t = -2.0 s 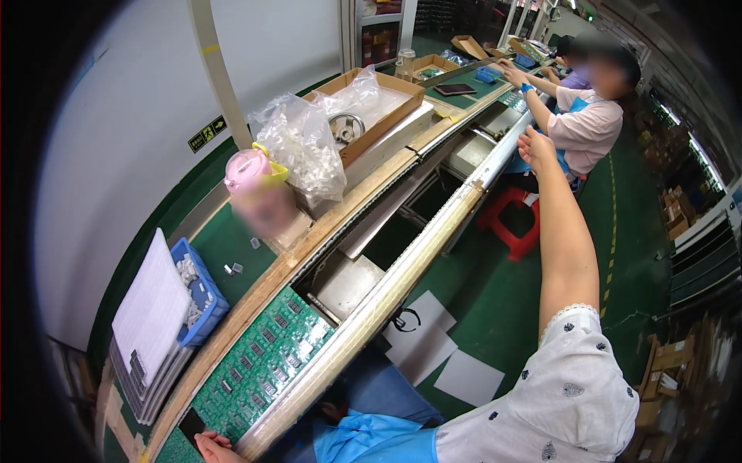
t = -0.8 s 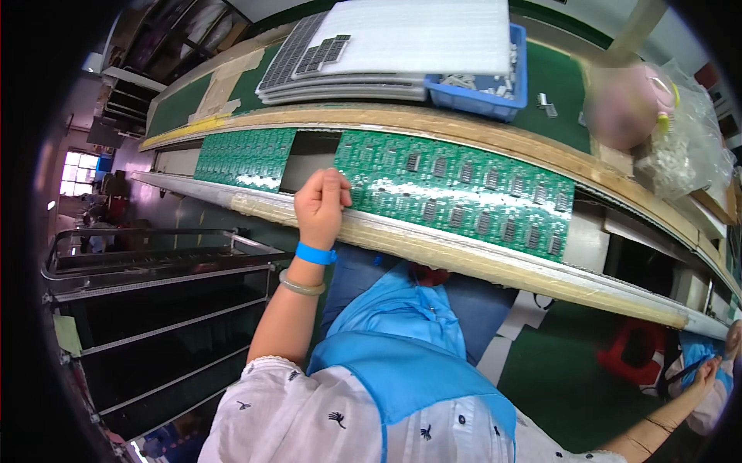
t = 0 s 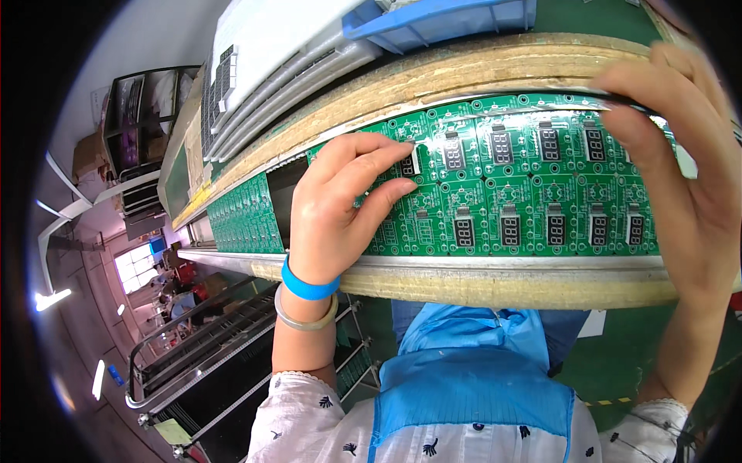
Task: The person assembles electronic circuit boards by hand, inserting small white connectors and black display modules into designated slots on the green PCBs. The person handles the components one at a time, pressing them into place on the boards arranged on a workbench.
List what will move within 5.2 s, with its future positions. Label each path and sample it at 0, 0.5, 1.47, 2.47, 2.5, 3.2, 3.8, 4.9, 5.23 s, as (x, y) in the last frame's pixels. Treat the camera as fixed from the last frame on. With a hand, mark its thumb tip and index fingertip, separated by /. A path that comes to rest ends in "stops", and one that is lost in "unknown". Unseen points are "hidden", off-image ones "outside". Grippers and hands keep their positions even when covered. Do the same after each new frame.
black metal tweezers: (568, 101) (491, 101) (461, 127) (451, 131) (451, 131) (468, 113) (476, 105) (681, 182) (681, 184)
right hand: (681, 131)/(646, 67) (572, 83)/(527, 33) (525, 95)/(493, 54) (509, 105)/(487, 73) (507, 107)/(487, 75) (525, 104)/(507, 75) (527, 102)/(513, 78) (671, 175)/(675, 154) (672, 176)/(676, 150)

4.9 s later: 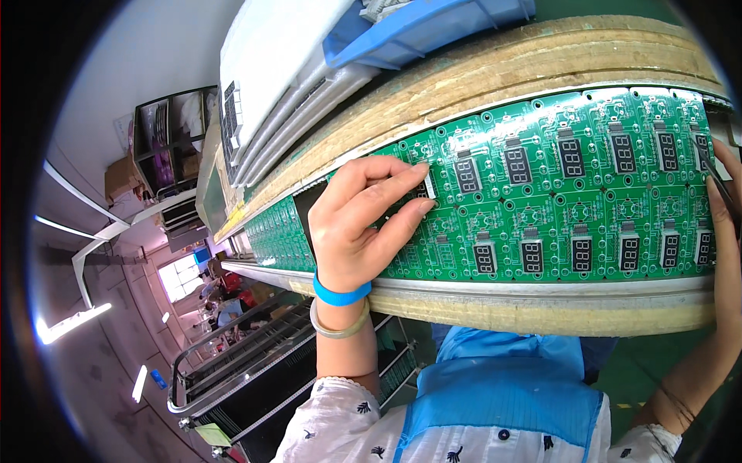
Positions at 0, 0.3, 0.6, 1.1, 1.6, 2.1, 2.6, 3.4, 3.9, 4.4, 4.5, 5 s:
black metal tweezers: (719, 185) (719, 189) (719, 190) (725, 195) hidden outside (208, 146) hidden hidden hidden hidden hidden
black seven-segment display module: hidden hidden hidden hidden hidden (263, 69) (321, 208) (465, 245) stops
left hand: (419, 202)/(416, 167) (422, 203)/(419, 168) (422, 203)/(419, 168) (427, 203)/(424, 169) (326, 166)/(313, 154) (266, 71)/(252, 72) (291, 217)/(296, 126) (429, 324)/(411, 285) (432, 324)/(409, 284) stops

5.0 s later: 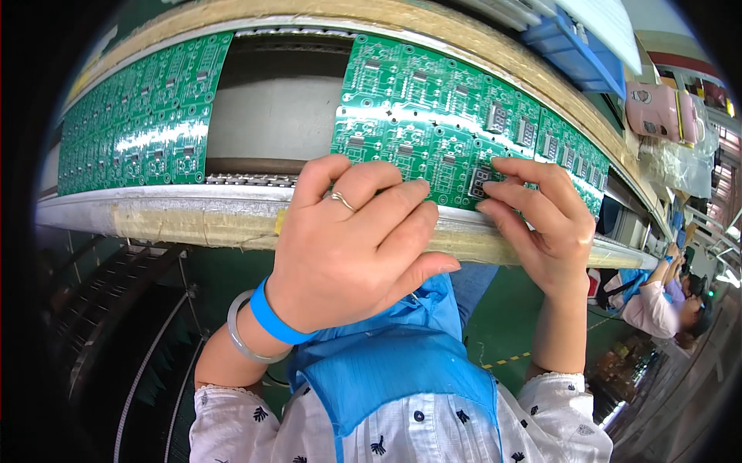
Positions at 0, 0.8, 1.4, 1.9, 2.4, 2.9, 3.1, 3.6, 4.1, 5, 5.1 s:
black seven-segment display module: (481, 182) (471, 180) (466, 179) (460, 178) (461, 180) (458, 171) (463, 182) (474, 186) (485, 190) stops
left hand: (444, 268)/(423, 210) (442, 194)/(471, 178) (435, 190)/(468, 177) (432, 191)/(459, 175) (433, 193)/(461, 177) (433, 187)/(454, 165) (433, 194)/(457, 176) (446, 201)/(467, 184) (458, 239)/(448, 212) (455, 244)/(449, 214) (449, 228)/(456, 204)
right hand: (489, 207)/(496, 188) (469, 257)/(490, 221) (462, 258)/(480, 219) (461, 261)/(480, 221) (463, 262)/(481, 221) (466, 260)/(488, 218) (466, 260)/(486, 219) (486, 238)/(507, 218) (495, 209)/(502, 190) (491, 207)/(498, 188) (496, 212)/(509, 195)

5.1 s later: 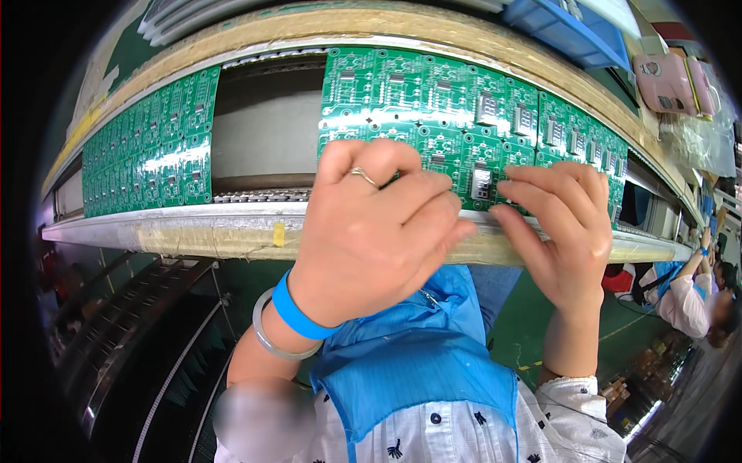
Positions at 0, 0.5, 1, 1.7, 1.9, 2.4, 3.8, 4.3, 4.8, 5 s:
black seven-segment display module: (481, 183) (470, 183) (464, 182) (463, 182) (463, 180) (463, 182) (476, 182) stops
left hand: (448, 230)/(450, 205) (448, 202)/(472, 183) (440, 198)/(467, 184) (435, 196)/(469, 182) (438, 194)/(468, 182) (436, 200)/(465, 185) outside outside unknown
right hand: (501, 210)/(511, 190) (476, 259)/(496, 225) (466, 264)/(484, 227) (466, 268)/(484, 231) (466, 269)/(483, 231) (467, 271)/(483, 233) outside outside outside outside

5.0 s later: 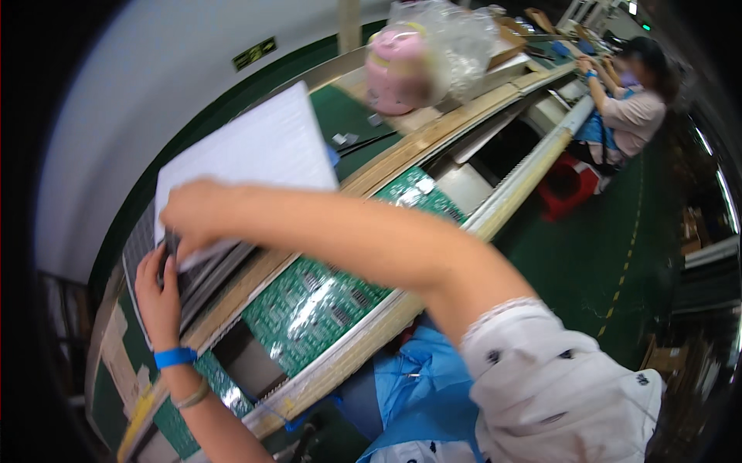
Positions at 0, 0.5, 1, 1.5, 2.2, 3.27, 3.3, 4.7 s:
white foam sheet: (246, 164) (209, 179) (209, 179) (203, 178) (208, 197) (196, 222) stops
small white connector: hidden hidden hidden hidden (299, 143) (425, 176) (425, 177) (422, 189)
left hand: (167, 261)/(161, 246) (182, 262)/(160, 266) (274, 178)/(267, 156) (244, 177)/(223, 178) (281, 174)/(283, 167) (290, 150)/(288, 149) (291, 147)/(290, 146) (331, 233)/(326, 213)
right hand: (186, 260)/(183, 229) (363, 120)/(362, 115) (390, 125)/(384, 120) (288, 176)/(279, 170) (305, 139)/(303, 143) (430, 184)/(416, 166) (430, 185)/(417, 167) (433, 192)/(418, 180)

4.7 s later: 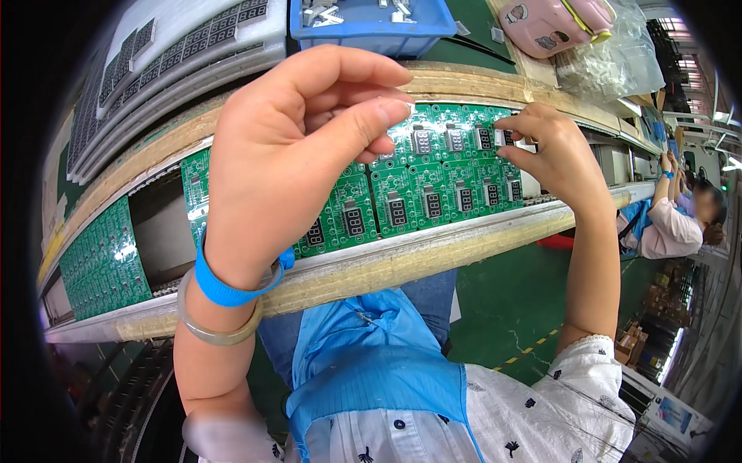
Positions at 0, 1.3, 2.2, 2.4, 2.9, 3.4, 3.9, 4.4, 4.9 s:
small white connector: (500, 138) (511, 131) (495, 136) (503, 139) (491, 204) (514, 140) (505, 138) stops
small white connector: (409, 110) (454, 131) (470, 250) (470, 227) (453, 203) hidden hidden hidden hidden
left hand: (393, 108)/(400, 76) (446, 115)/(452, 109) (467, 259)/(479, 235) (463, 217)/(469, 213) (485, 207)/(482, 207) (479, 259)/(482, 242) (470, 284)/(467, 272) (468, 291)/(466, 273) (469, 292)/(465, 275)
right hand: (508, 150)/(503, 125) (512, 145)/(514, 120) (504, 148)/(503, 132) (513, 156)/(515, 124) (502, 218)/(501, 184) (525, 154)/(523, 130) (514, 152)/(508, 129) (517, 150)/(509, 128) (521, 151)/(512, 127)

